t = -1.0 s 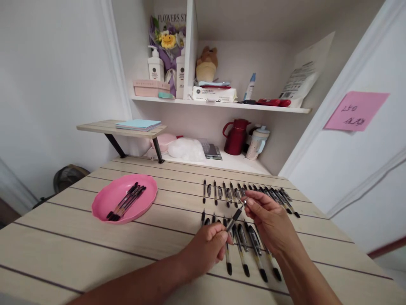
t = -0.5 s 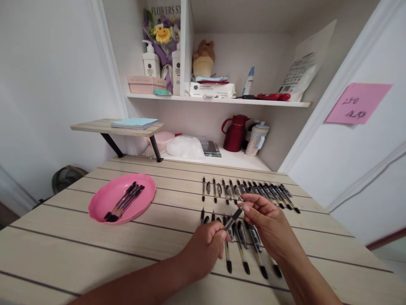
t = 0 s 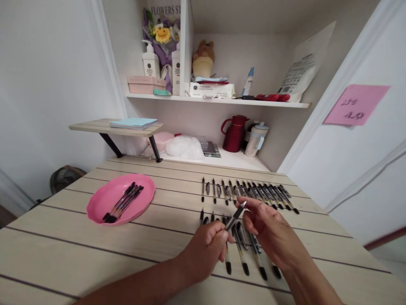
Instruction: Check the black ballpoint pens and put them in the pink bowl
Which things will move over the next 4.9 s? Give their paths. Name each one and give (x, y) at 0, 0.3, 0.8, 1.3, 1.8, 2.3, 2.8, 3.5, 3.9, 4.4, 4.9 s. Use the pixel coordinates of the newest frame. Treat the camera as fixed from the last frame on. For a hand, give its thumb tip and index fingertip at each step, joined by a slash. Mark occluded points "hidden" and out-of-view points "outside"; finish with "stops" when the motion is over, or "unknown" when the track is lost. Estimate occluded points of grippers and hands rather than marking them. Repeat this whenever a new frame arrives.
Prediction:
black ballpoint pen: (231, 223) (235, 229) (234, 228) (234, 231) (232, 229) (232, 229) (232, 228) (232, 228) (233, 230) (231, 230) (229, 227)
clear pen cap with black clip: hidden hidden hidden hidden hidden hidden hidden (276, 207) (262, 201) (245, 212) (241, 212)
small silver pen tip cone: (244, 204) (248, 210) (248, 208) (248, 213) (247, 210) (246, 213) (246, 211) (246, 211) (250, 212) hidden hidden
right hand: (255, 205)/(242, 200) (249, 210)/(241, 205) (254, 208)/(242, 205) (248, 212)/(246, 213) (249, 209)/(242, 208) (245, 211)/(244, 213) (248, 207)/(244, 208) (275, 216)/(274, 210) (262, 203)/(262, 195) (242, 215)/(241, 204) (238, 214)/(238, 207)

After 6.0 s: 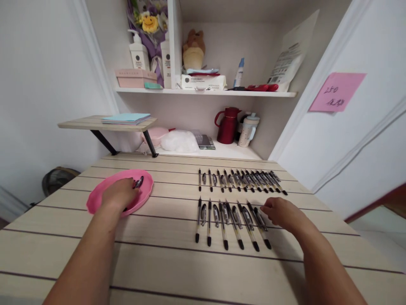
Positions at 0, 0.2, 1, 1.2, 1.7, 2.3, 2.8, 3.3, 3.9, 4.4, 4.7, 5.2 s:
black ballpoint pen: (259, 225) (259, 225) (259, 225) (270, 225) (244, 223) (238, 227) (248, 231) (250, 232) (250, 232) (249, 233) (247, 234) (245, 235)
small silver pen tip cone: hidden hidden hidden hidden hidden hidden (257, 214) (253, 221) stops
left hand: (139, 190)/(135, 194) (138, 195)/(137, 194) (147, 182)/(144, 187) (161, 180)/(161, 181) (231, 221)/(232, 228) (227, 238)/(231, 240) (233, 243)/(238, 255) stops
right hand: (264, 209)/(267, 215) (262, 207)/(265, 215) (271, 223)/(272, 219) (269, 235)/(268, 227) (242, 240)/(245, 244) (277, 233)/(273, 221) (261, 214)/(256, 211) (253, 220)/(249, 222) (255, 219)/(248, 218) (253, 221)/(247, 219) (252, 222)/(248, 219) (249, 227)/(248, 223)

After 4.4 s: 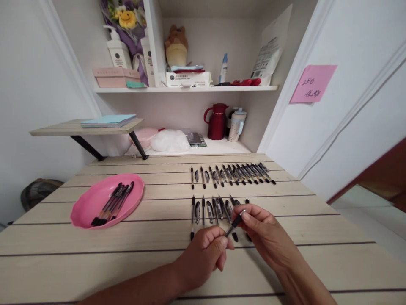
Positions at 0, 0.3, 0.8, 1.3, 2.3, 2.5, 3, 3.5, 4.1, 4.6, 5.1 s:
black ballpoint pen: (230, 230) (230, 231) (229, 231) (227, 225) (222, 220) (221, 220) (213, 203) (121, 193) hidden hidden hidden
black ballpoint pen: (247, 236) (247, 236) (247, 236) (247, 236) (247, 236) (247, 236) (247, 236) (247, 236) (238, 216) (216, 217) (213, 212)
clear pen cap with black clip: hidden hidden hidden (249, 202) (230, 205) (229, 204) (223, 191) (128, 186) hidden hidden hidden
left hand: (226, 239)/(231, 250) (226, 239)/(231, 250) (225, 240)/(230, 251) (223, 234)/(227, 246) (219, 229)/(224, 238) (219, 228)/(224, 238) (208, 210)/(214, 213) (118, 199)/(117, 207) (184, 200)/(188, 199) (222, 219)/(223, 225) (215, 224)/(220, 226)
right hand: (243, 214)/(238, 212) (242, 215)/(238, 213) (239, 220)/(239, 216) (254, 204)/(254, 197) (229, 204)/(227, 199) (228, 205)/(225, 201) (251, 188)/(243, 185) (261, 184)/(256, 188) (244, 225)/(252, 238) (243, 226)/(243, 232) (256, 224)/(248, 213)

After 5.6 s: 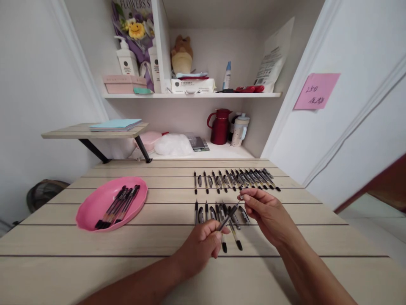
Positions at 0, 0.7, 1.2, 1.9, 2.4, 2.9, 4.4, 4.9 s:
black ballpoint pen: (225, 221) (218, 212) (217, 179) (224, 182) (226, 186) (224, 185) (228, 188) (224, 189)
clear pen cap with black clip: (244, 215) (244, 215) (244, 215) (244, 215) (244, 215) (244, 215) (248, 172) (234, 182)
small silver pen tip cone: (240, 197) (232, 199) (232, 174) (233, 176) (234, 179) (234, 178) (238, 178) hidden
left hand: (220, 233)/(228, 234) (217, 227)/(223, 228) (211, 196)/(218, 190) (219, 197)/(225, 198) (223, 201)/(229, 204) (222, 201)/(227, 203) (220, 204)/(226, 206) (220, 204)/(225, 206)
right hand: (243, 197)/(242, 193) (232, 197)/(228, 197) (232, 176)/(228, 175) (239, 175)/(229, 174) (236, 177)/(231, 176) (235, 179)/(231, 180) (245, 173)/(244, 174) (231, 183)/(231, 184)

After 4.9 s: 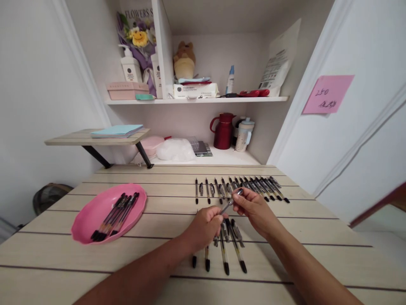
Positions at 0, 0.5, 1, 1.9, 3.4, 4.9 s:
black ballpoint pen: (225, 208) (224, 207) (158, 169) hidden hidden hidden
black ballpoint pen: (237, 247) (237, 247) (237, 247) (237, 247) (219, 196) (214, 191)
clear pen cap with black clip: (237, 195) (235, 197) (166, 165) hidden hidden hidden
small silver pen tip cone: hidden hidden hidden hidden (235, 179) (224, 175)
left hand: (222, 218)/(228, 220) (222, 217)/(227, 223) (153, 178)/(158, 173) (226, 243)/(224, 240) (219, 205)/(219, 206) (213, 200)/(211, 200)
right hand: (234, 196)/(234, 196) (230, 198)/(230, 199) (232, 210)/(238, 216) (236, 223)/(236, 224) (235, 181)/(234, 180) (227, 175)/(221, 174)

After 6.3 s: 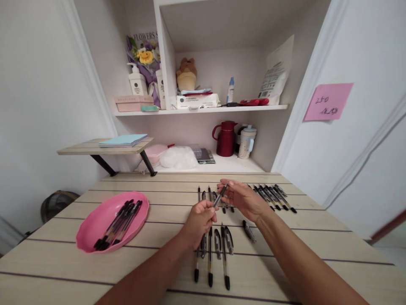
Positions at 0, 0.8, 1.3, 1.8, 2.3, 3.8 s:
clear pen cap with black clip: (248, 230) (248, 230) (248, 230) (240, 218) (235, 181) (217, 189)
left hand: (216, 210)/(215, 210) (215, 209)/(214, 208) (213, 209)/(212, 208) (213, 211)/(210, 207) (216, 213)/(213, 210) (209, 206)/(211, 204)
right hand: (227, 185)/(224, 185) (225, 186)/(226, 187) (226, 187)/(224, 188) (239, 218)/(234, 211) (233, 177)/(236, 174) (219, 186)/(218, 185)

